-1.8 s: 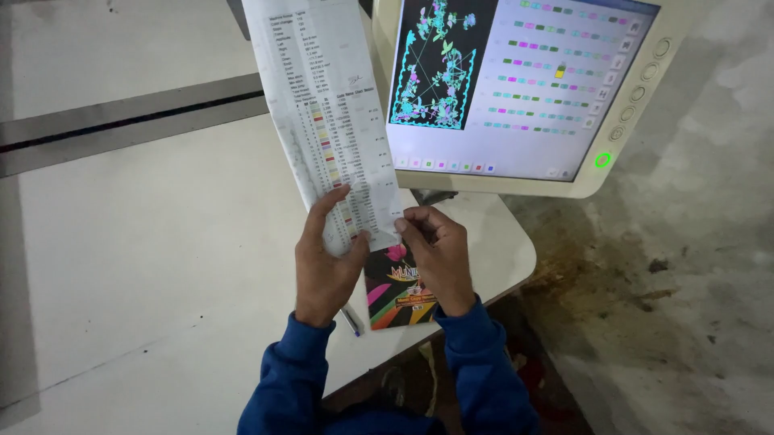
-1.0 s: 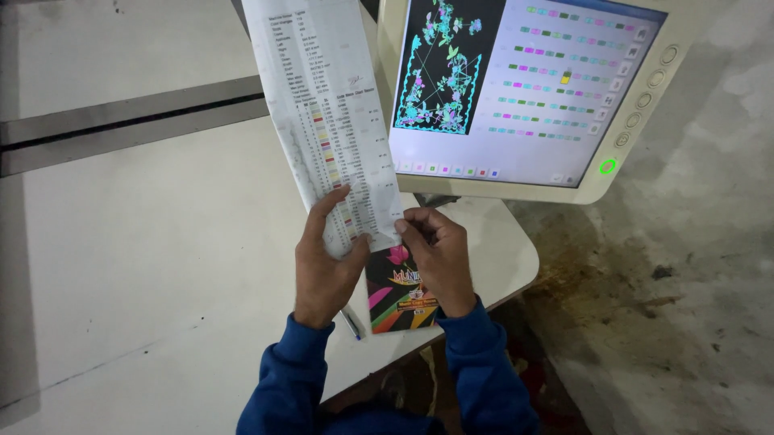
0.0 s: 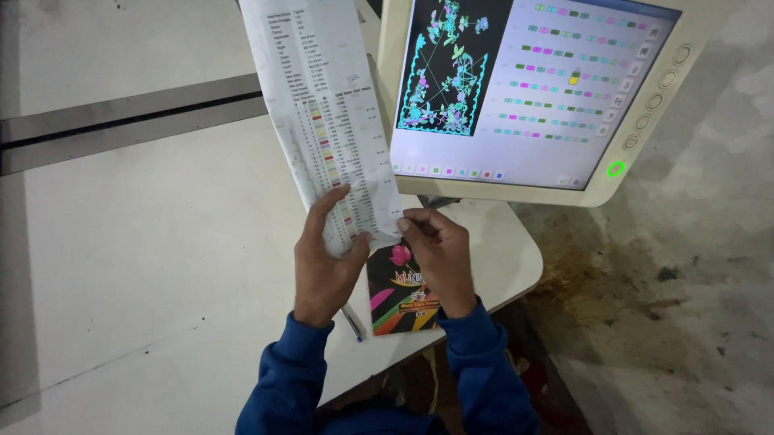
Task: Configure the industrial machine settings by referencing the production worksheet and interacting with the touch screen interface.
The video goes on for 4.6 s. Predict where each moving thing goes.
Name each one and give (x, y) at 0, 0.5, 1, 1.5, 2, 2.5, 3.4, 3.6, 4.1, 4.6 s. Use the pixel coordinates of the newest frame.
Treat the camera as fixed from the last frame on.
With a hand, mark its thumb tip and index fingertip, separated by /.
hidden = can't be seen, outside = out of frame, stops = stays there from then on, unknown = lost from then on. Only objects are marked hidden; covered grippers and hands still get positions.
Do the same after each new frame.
right hand: (401, 222)/(397, 219) (440, 211)/(439, 191) (409, 230)/(401, 214) (443, 204)/(441, 184) (418, 214)/(405, 209) (400, 223)/(395, 222) stops

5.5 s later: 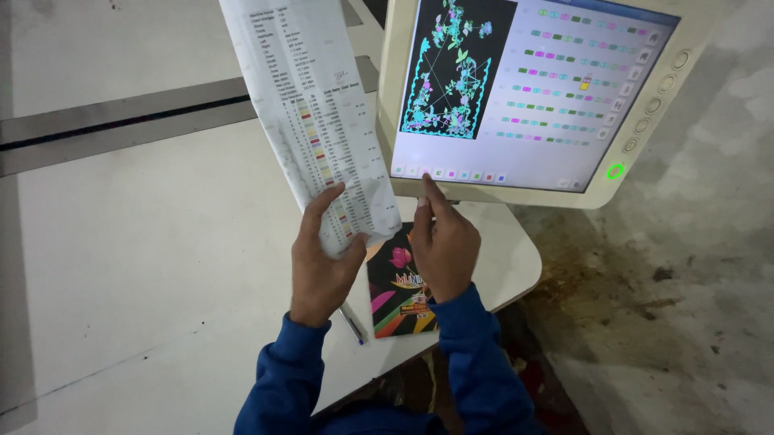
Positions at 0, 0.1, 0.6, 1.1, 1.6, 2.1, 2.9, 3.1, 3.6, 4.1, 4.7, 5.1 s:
printed production worksheet pages: (311, 115) (311, 116) (317, 117) (345, 152) (331, 196) (357, 217) (358, 215) (358, 215) (354, 223) (340, 219) (346, 245) (359, 252)
left hand: (364, 245)/(340, 188) (364, 244)/(340, 187) (365, 246)/(342, 189) (381, 272)/(334, 205) (389, 241)/(320, 204) (391, 251)/(340, 230) (372, 245)/(339, 237) (363, 244)/(340, 240) (341, 248)/(335, 241) (314, 257)/(318, 239) (323, 287)/(338, 251) (306, 284)/(321, 256)
right hand: (425, 202)/(428, 180) (424, 201)/(428, 180) (409, 209)/(397, 206) (393, 226)/(397, 220) (382, 268)/(376, 243) (367, 287)/(362, 268) (365, 281)/(374, 267) (364, 281)/(376, 274) (391, 255)/(386, 231) (397, 255)/(407, 205) (349, 264)/(391, 208) (401, 237)/(409, 206)

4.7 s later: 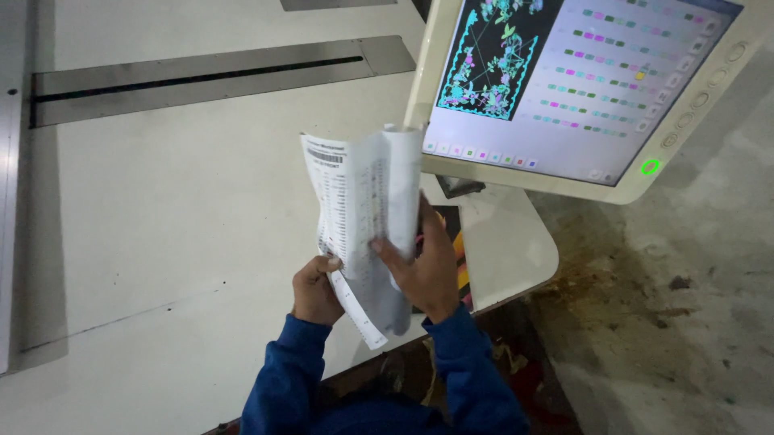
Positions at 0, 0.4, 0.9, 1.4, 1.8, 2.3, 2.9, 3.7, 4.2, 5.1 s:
printed production worksheet pages: (366, 224) (377, 232) (387, 233) (398, 250) (423, 269) (394, 255) (393, 231) (410, 232) (419, 229) (416, 234)
left hand: (339, 263)/(356, 230) (322, 259)/(339, 234) (331, 238)/(341, 223) (366, 247)/(366, 238) (402, 265)/(397, 262) (371, 255)/(362, 243) (368, 251)/(372, 234) (394, 266)/(404, 248) (383, 242)/(421, 208) (405, 168)/(418, 159)
right hand: (369, 242)/(415, 190) (423, 220)/(432, 190) (445, 223)/(452, 196) (475, 215)/(452, 199) (477, 212)/(448, 206) (455, 193)/(424, 186) (429, 209)/(441, 180) (445, 192)/(448, 174) (454, 180)/(453, 174) (464, 181)/(459, 175)

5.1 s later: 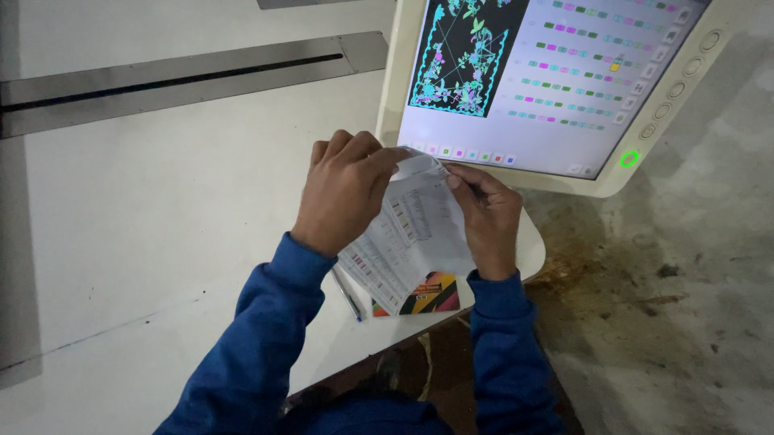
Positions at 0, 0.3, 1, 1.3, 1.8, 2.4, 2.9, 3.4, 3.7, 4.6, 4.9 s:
printed production worksheet pages: (406, 232) (399, 232) (405, 227) (411, 215) (405, 215) (395, 203) (379, 213) (396, 206) (395, 213) (393, 224) (377, 201)
left hand: (392, 166)/(405, 156) (379, 154)/(394, 159) (372, 164)/(389, 154) (376, 185)/(368, 111) (388, 197)/(387, 210) (370, 179)/(375, 199) (387, 194)/(396, 187) (389, 185)/(396, 190) (394, 190)/(397, 183) (393, 217)/(390, 151) (383, 199)/(365, 127)
right hand: (453, 177)/(448, 171) (457, 177)/(451, 170) (472, 172)/(469, 168) (486, 166)/(482, 161) (488, 159)/(486, 153) (446, 192)/(494, 163) (394, 212)/(443, 151) (405, 188)/(410, 164) (418, 169)/(397, 170) (400, 206)/(424, 136) (398, 250)/(416, 168)

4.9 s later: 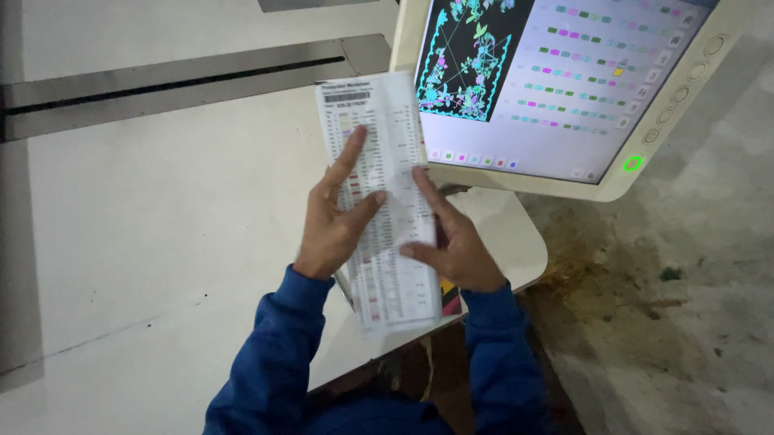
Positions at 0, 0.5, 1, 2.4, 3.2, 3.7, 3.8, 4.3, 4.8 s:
printed production worksheet pages: (381, 203) (374, 193) (387, 204) (389, 238) (389, 256) (384, 257) (385, 256) (370, 258) (375, 263)
left hand: (387, 201)/(369, 130) (375, 184)/(350, 108) (376, 185)/(352, 107) (391, 177)/(396, 207) (390, 174)/(395, 202) (382, 182)/(391, 209) (384, 183)/(391, 211) (365, 186)/(373, 214) (372, 186)/(379, 215)
right hand: (402, 253)/(420, 170) (411, 248)/(422, 175) (411, 214)/(428, 144) (406, 213)/(391, 171) (408, 228)/(393, 186) (400, 236)/(384, 187) (400, 236)/(383, 186) (438, 211)/(442, 183) (475, 192)/(478, 173)

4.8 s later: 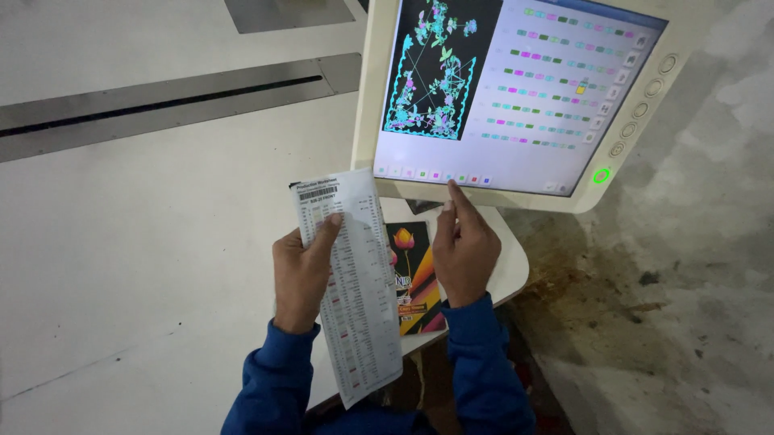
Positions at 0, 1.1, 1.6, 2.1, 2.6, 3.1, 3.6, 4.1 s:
right hand: (450, 208)/(452, 189) (435, 215)/(436, 199) (394, 211)/(391, 187) (393, 218)/(388, 196) (379, 219)/(378, 217) (381, 222)/(381, 218) (403, 212)/(400, 192) (402, 202)/(399, 177)

